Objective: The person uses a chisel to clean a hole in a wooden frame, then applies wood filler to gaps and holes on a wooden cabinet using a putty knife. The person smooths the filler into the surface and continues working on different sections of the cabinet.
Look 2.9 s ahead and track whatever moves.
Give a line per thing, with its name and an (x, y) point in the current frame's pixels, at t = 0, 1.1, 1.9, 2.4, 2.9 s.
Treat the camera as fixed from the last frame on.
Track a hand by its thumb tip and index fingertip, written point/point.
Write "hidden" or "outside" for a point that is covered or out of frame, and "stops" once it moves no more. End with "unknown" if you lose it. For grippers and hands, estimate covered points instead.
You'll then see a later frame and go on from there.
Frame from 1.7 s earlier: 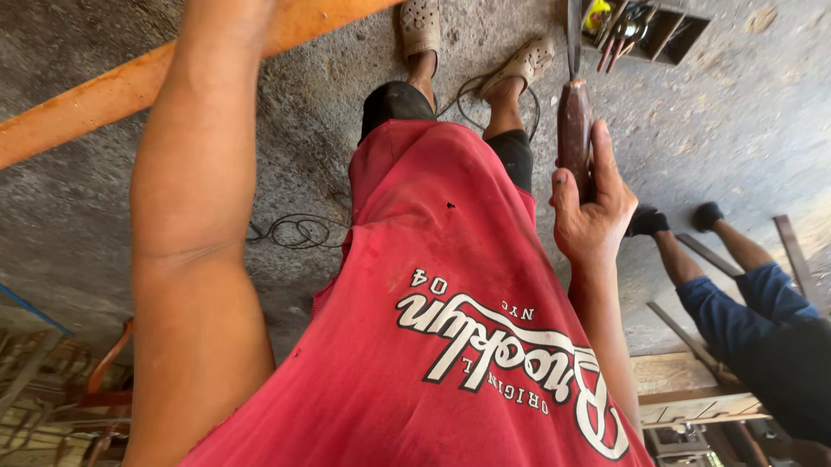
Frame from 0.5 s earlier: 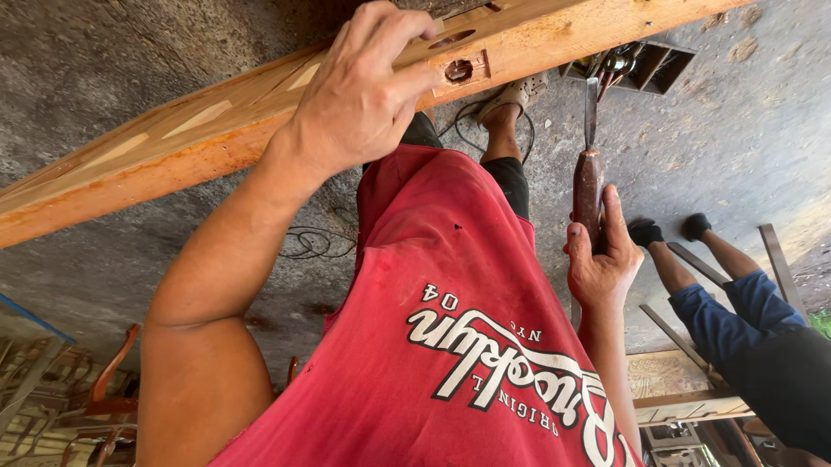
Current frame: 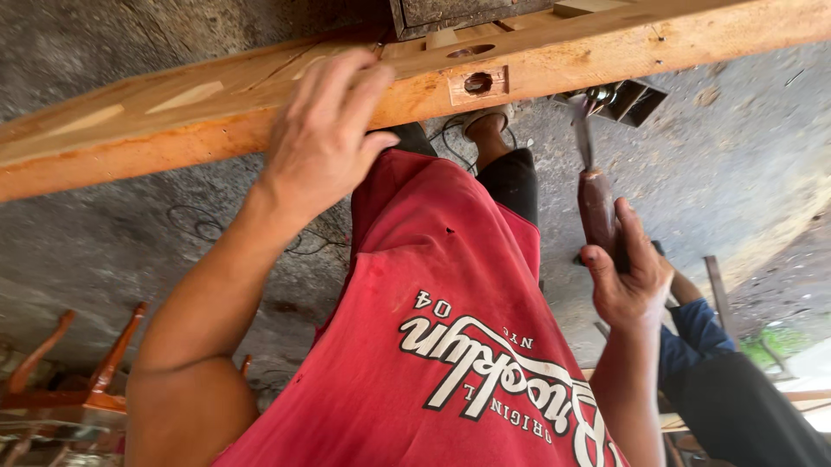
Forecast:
wood chisel with dark brown handle: (593, 188) (612, 68) (583, 108) (585, 90) (577, 111)
left hand: (393, 142)/(381, 74) (285, 185)/(239, 142) (286, 167)/(258, 156) (286, 170)/(267, 170) unknown
right hand: (584, 242)/(626, 205) (714, 76)/(660, 21) (647, 135)/(640, 86) (664, 110)/(642, 64) (650, 148)/(639, 84)

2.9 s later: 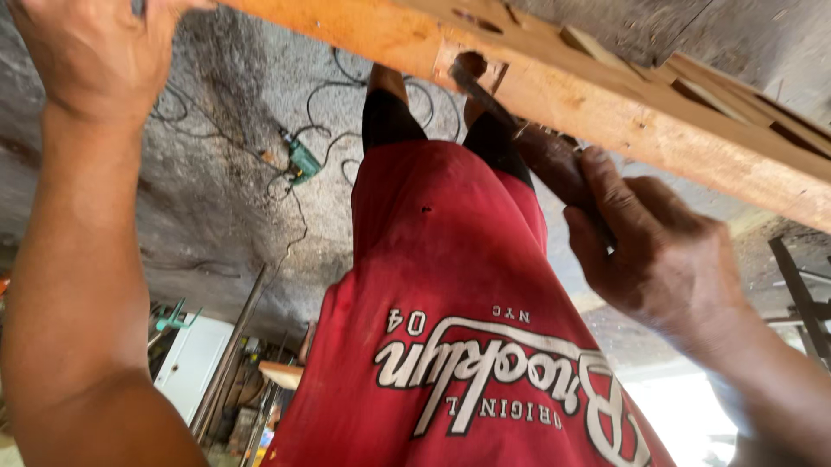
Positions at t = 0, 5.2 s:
wood chisel with dark brown handle: (535, 145) (716, 147)
right hand: (574, 212)/(595, 152) (715, 225)/(754, 180)

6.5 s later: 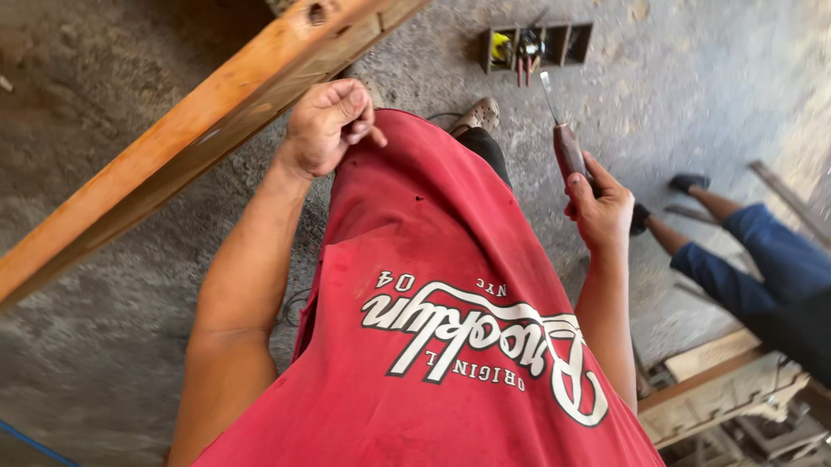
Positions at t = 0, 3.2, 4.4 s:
wood chisel with dark brown handle: (564, 140) (576, 51) (576, 51)
left hand: (359, 86)/(359, 112) (431, 180)/(413, 158) (361, 88)/(347, 67)
right hand: (573, 176)/(581, 155) (496, 52)/(502, 40) (450, 5)/outside

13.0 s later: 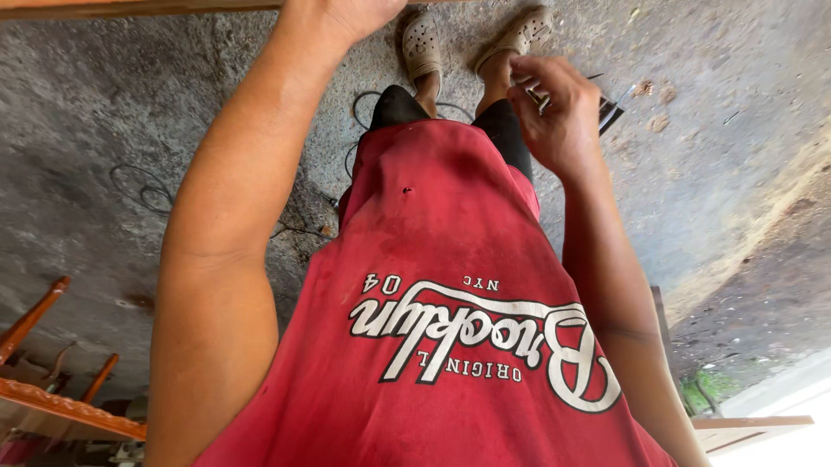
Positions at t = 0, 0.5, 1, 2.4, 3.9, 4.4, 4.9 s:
metal tubular door latch: hidden hidden outside (531, 139) outside hidden hidden
right hand: (511, 84)/(512, 58) (503, 93)/(505, 68) (518, 69)/(517, 40) (526, 130)/(531, 132) outside outside outside

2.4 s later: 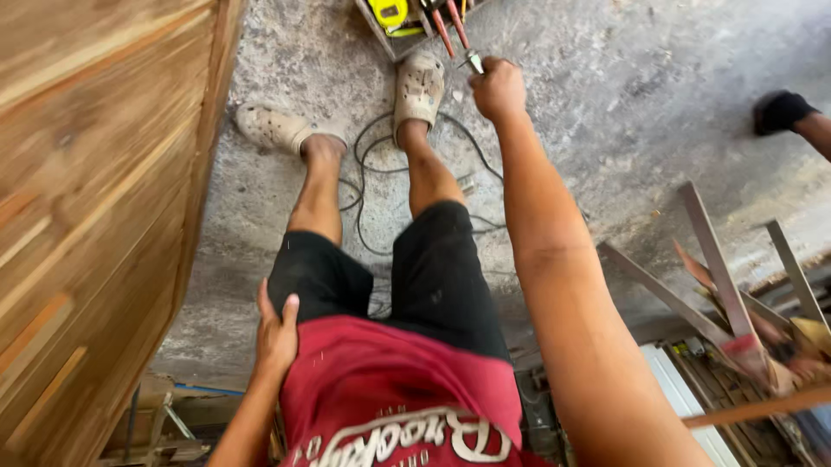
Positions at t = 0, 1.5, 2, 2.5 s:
metal tubular door latch: (474, 62) outside hidden hidden
left hand: (293, 289)/(260, 267) (333, 284)/(322, 270) (460, 295)/(453, 282) outside
right hand: (453, 65)/(466, 51) outside outside unknown

